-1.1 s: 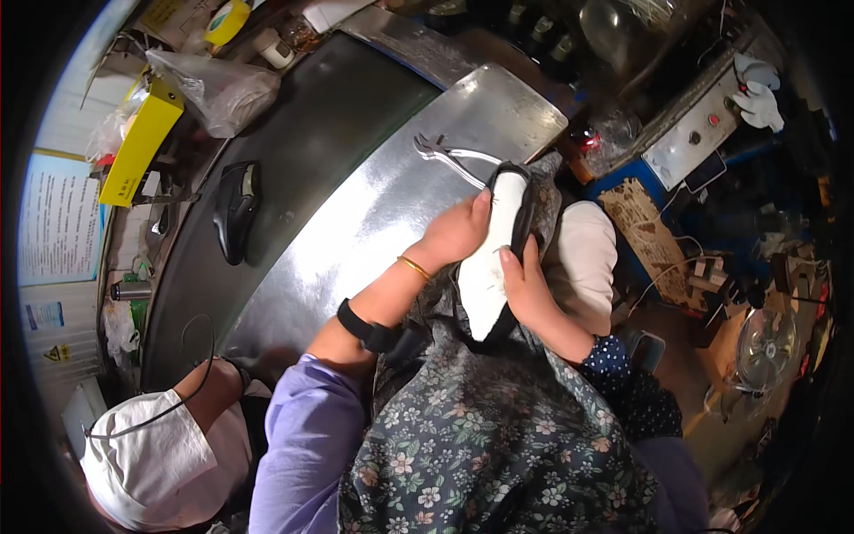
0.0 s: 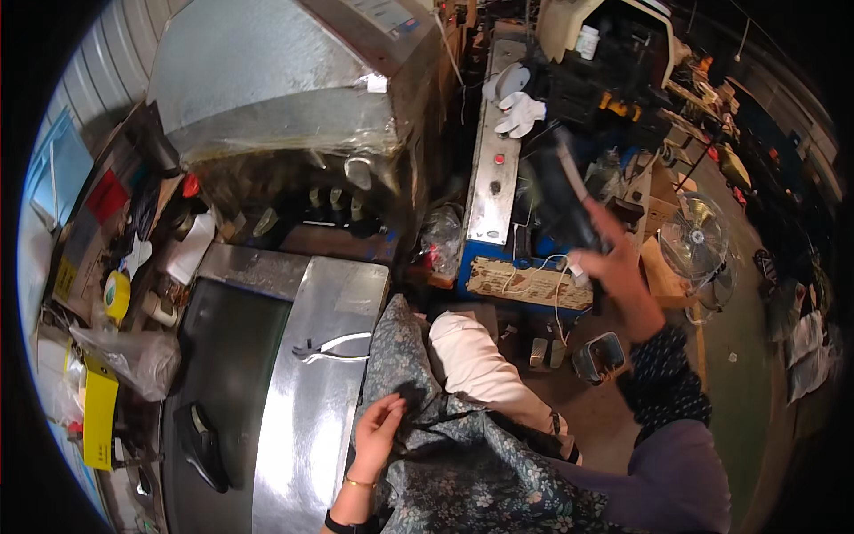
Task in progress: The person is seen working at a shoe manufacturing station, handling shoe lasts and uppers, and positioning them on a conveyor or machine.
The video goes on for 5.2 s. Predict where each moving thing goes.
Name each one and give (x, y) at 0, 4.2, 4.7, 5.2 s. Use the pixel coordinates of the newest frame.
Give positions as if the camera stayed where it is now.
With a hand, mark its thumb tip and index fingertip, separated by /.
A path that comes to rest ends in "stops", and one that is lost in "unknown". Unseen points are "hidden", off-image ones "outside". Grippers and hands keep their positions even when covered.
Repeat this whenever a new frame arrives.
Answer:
black shoe on last with white insole: (566, 198) hidden hidden (361, 370)
left hand: (399, 411)/(400, 397) (412, 394)/(413, 389) (416, 396)/(416, 390) (317, 368)/(348, 347)

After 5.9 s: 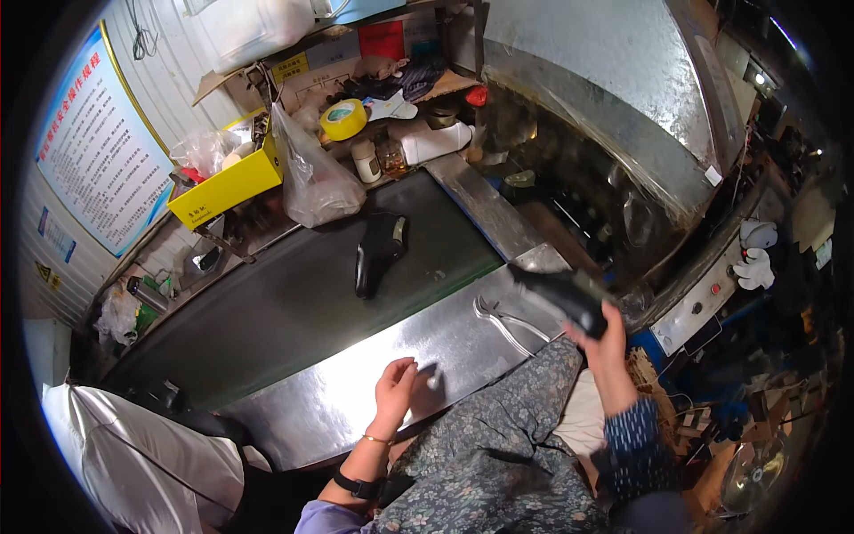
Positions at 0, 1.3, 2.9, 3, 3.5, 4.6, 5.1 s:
black shoe on last with white insole: (563, 296) (554, 207) stops
black shoe on last with white insole: (379, 252) (579, 378) (530, 437) (527, 428) (509, 407) (795, 379) (789, 369)
left hand: (416, 369)/(417, 362) (515, 388)/(541, 391) (557, 392)/(551, 371) (546, 371)/(549, 364) (520, 378)/(513, 367) (511, 422)/(515, 418) (510, 413)/(512, 413)
right hand: (603, 305)/(591, 295) (637, 364)/(632, 326) (562, 438)/(567, 420) (556, 424)/(557, 407) (540, 401)/(552, 383) (767, 407)/(794, 386) (762, 390)/(783, 375)

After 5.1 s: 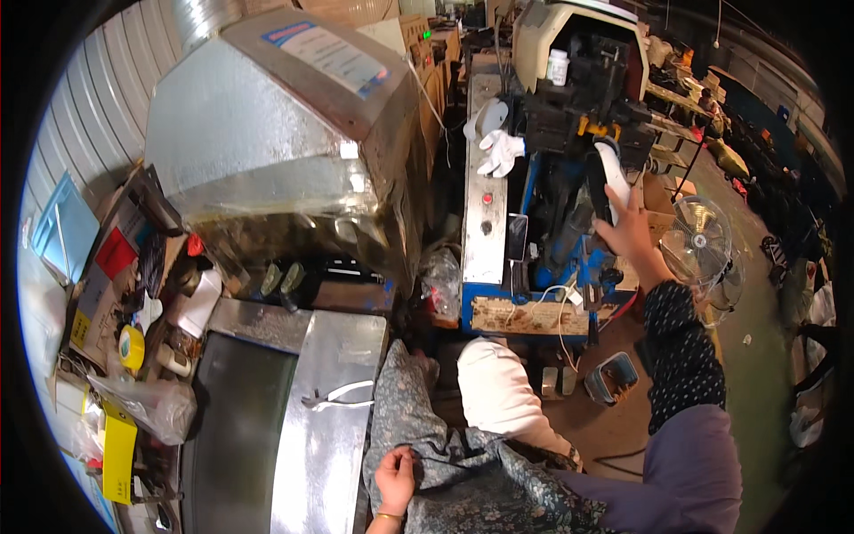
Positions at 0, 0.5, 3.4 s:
right hand: (600, 223)/(610, 189) (600, 211)/(607, 177) (463, 170)/(463, 146)

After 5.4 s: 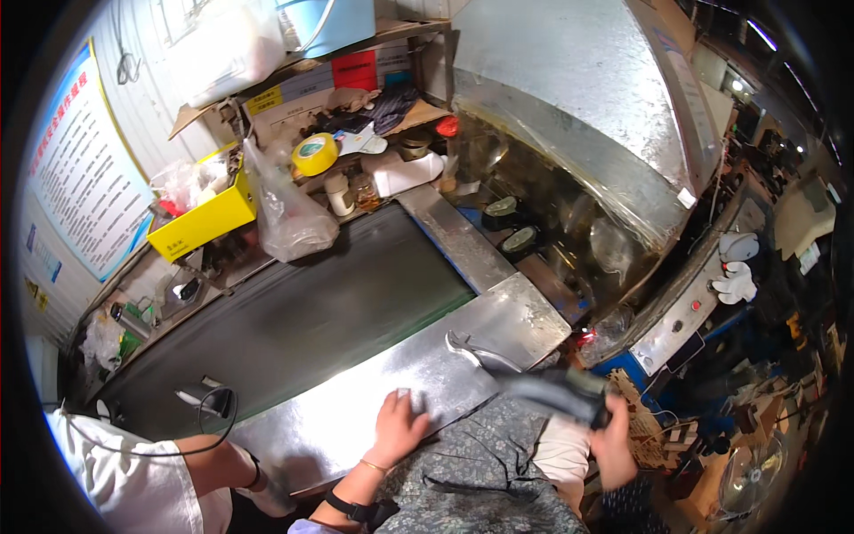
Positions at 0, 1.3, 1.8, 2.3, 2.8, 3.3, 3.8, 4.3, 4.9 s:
black shoe on last with white insole: (207, 399) (207, 399) (207, 399) (207, 399) (207, 399) (223, 386) (251, 364) (698, 418) (605, 512)
left hand: (426, 418)/(410, 395) (417, 422)/(399, 399) (337, 399)/(340, 404) (405, 427)/(400, 432) (405, 426)/(400, 430) (260, 373)/(242, 386) (271, 336)/(273, 345) (416, 456)/(436, 437) (525, 392)/(531, 402)
right hand: (607, 399)/(594, 386) (480, 430)/(479, 426) (476, 429)/(473, 424) (478, 425)/(476, 421) (478, 426)/(477, 422) (477, 431)/(475, 426) (472, 420)/(472, 416) (528, 436)/(595, 380) (535, 441)/(541, 423)

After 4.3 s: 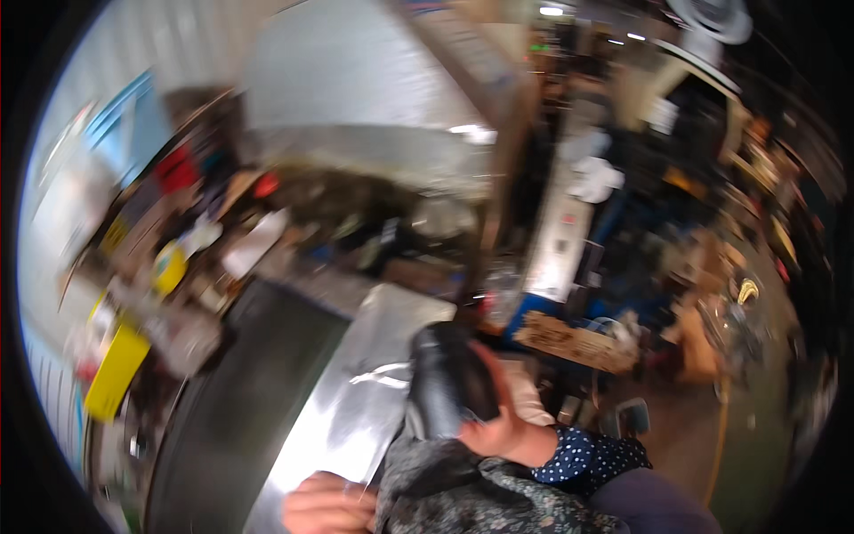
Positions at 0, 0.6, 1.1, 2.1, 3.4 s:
black shoe on last with white insole: (447, 380) (546, 460) (510, 436) (443, 433) (706, 254)
left hand: (330, 486)/(342, 463) (440, 382)/(453, 388) (447, 413)/(439, 381) (437, 406)/(430, 417) (466, 449)/(466, 440)
right hand: (429, 427)/(460, 349) (464, 422)/(462, 404) (492, 427)/(493, 439) (461, 428)/(479, 401) (696, 263)/(706, 240)

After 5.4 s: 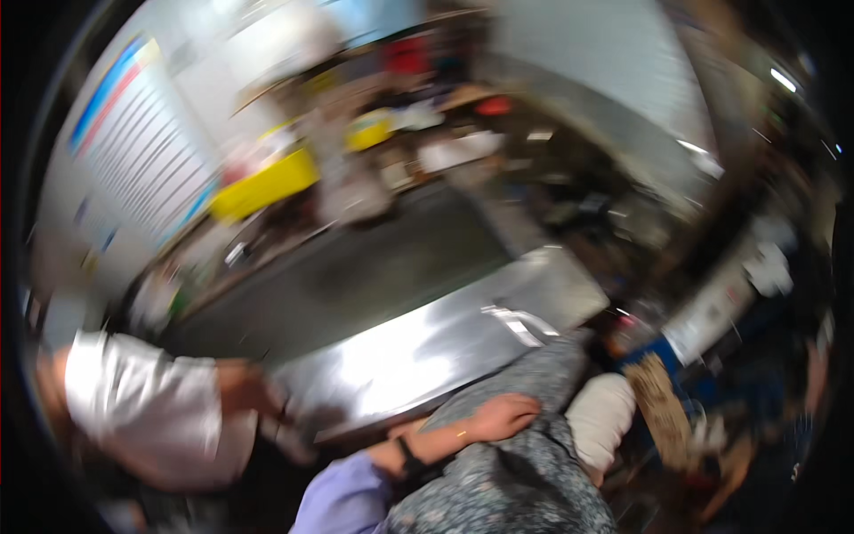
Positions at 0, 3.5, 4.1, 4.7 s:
black shoe on last with white insole: hidden (513, 433) (613, 254) hidden
left hand: (532, 420)/(536, 414) (537, 410)/(540, 398) (454, 336)/(452, 317) (456, 338)/(452, 316)
right hand: (809, 347)/(819, 334) (554, 413)/(544, 394) (592, 272)/(615, 255) (601, 232)/(594, 211)

